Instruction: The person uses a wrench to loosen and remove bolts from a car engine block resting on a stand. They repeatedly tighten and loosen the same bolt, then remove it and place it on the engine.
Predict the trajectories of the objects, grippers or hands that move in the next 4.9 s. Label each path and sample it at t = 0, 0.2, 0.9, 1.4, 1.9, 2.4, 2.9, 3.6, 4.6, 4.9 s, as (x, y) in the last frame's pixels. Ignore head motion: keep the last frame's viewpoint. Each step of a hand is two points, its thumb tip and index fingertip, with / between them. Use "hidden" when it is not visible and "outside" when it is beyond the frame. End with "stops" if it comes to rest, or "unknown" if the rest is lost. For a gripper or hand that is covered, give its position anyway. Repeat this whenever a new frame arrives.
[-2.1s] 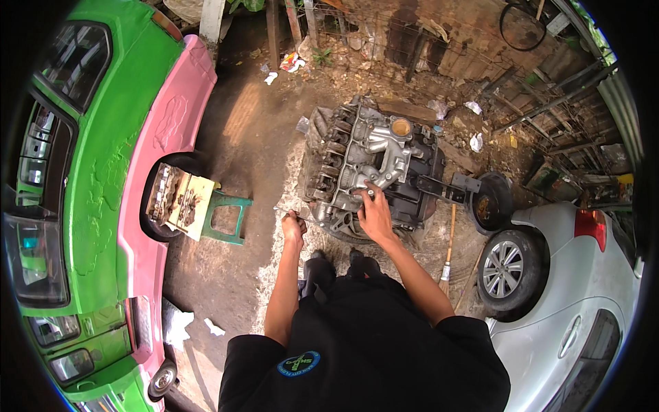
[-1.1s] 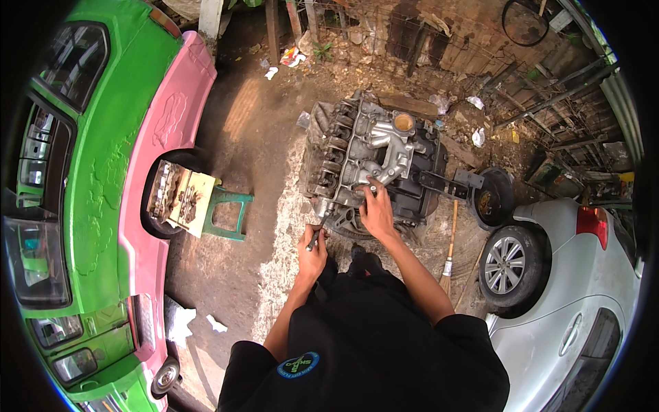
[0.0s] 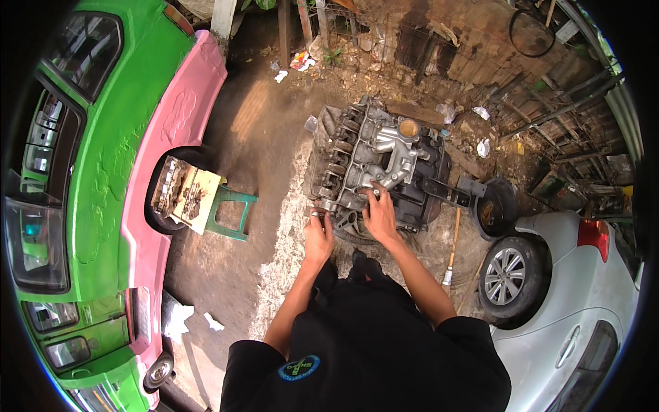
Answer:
metal ring wrench: (321, 212) (296, 208) (299, 220) (319, 230) (322, 239) (329, 242) (323, 220) (306, 211) (315, 230) (324, 237)
left hand: (326, 216)/(323, 214) (297, 204)/(303, 210) (293, 216)/(302, 219) (322, 228)/(324, 225) (326, 234)/(327, 230) (331, 238)/(333, 234) (326, 219)/(325, 217) (300, 206)/(311, 208) (325, 225)/(326, 223) (330, 231)/(332, 227)

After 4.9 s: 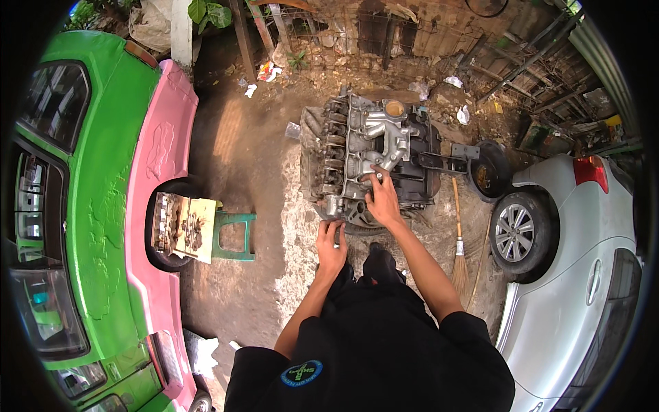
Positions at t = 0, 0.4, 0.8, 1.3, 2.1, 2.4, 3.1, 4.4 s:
metal ring wrench: (337, 234) (344, 236) (350, 240) (347, 227) (307, 219) (312, 220) (341, 245) (308, 220)
left hand: (342, 226)/(342, 222) (346, 228)/(346, 223) (350, 230)/(348, 226) (347, 224)/(347, 218) (302, 212)/(307, 215) (318, 217)/(318, 218) (342, 239)/(342, 233) (301, 216)/(308, 215)

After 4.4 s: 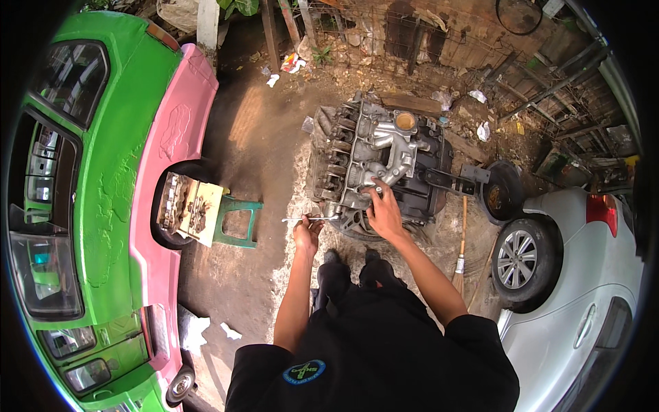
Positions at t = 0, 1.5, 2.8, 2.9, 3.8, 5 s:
metal ring wrench: (308, 219) (343, 238) (308, 223) (304, 225) (340, 240) (306, 217)
left hand: (302, 214)/(309, 215) (340, 243)/(344, 231) (300, 218)/(306, 217) (299, 220)/(305, 219) (339, 237)/(341, 230) (302, 211)/(306, 209)

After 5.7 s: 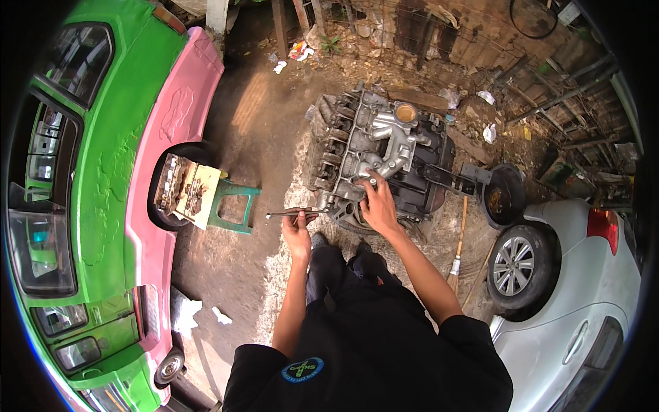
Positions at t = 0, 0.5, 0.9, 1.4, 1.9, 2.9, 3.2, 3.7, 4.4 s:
metal ring wrench: (295, 212) (315, 230) (323, 233) (330, 227) (300, 206) (309, 222) (317, 229) (321, 235) (298, 203)
left hand: (301, 211)/(301, 208) (319, 224)/(321, 223) (326, 227)/(327, 225) (329, 227)/(330, 220) (296, 200)/(301, 201) (317, 218)/(321, 218) (321, 226)/(324, 222) (324, 230)/(327, 226) (304, 202)/(307, 202)

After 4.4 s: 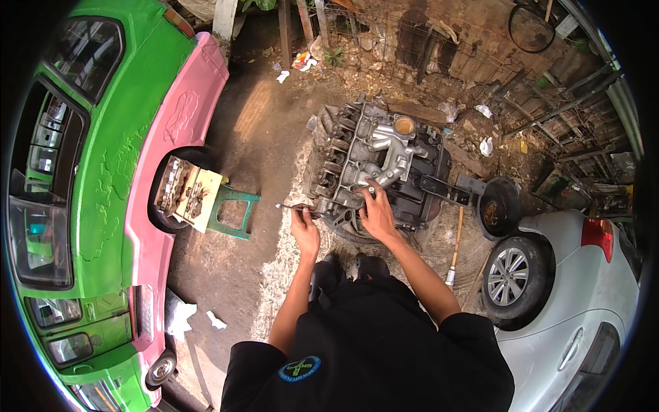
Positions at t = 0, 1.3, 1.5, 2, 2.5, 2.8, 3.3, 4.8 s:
metal ring wrench: (299, 209) (306, 226) (309, 229) (318, 234) (311, 212) (303, 215) (296, 214) (329, 233)
left hand: (304, 209)/(307, 209) (313, 223)/(315, 220) (314, 227)/(316, 224) (321, 229)/(323, 227) (316, 213)/(316, 211) (298, 209)/(302, 206) (294, 209)/(299, 210) (329, 231)/(332, 227)

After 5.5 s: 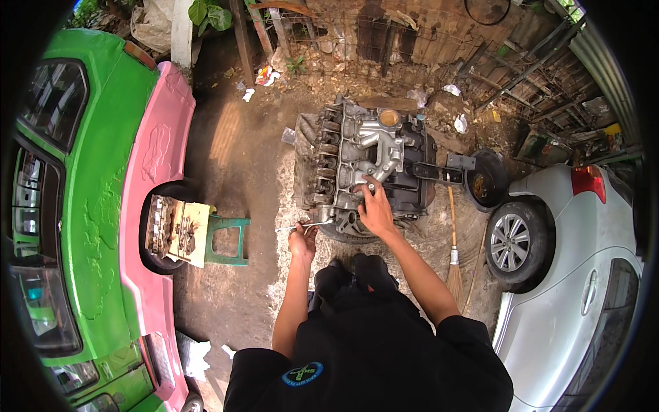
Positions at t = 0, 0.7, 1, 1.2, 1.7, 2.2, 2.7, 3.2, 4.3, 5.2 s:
metal ring wrench: (304, 226) (298, 227) (309, 235) (313, 242) (332, 247) (306, 219) (299, 228) (311, 236) (320, 223) (295, 230)
left hand: (295, 222)/(301, 221) (301, 225)/(305, 224) (315, 231)/(319, 230) (320, 236)/(324, 235) (335, 241)/(337, 239) (311, 220)/(314, 218) (294, 223)/(298, 224) (318, 231)/(321, 232) (324, 221)/(328, 221) (302, 228)/(305, 227)

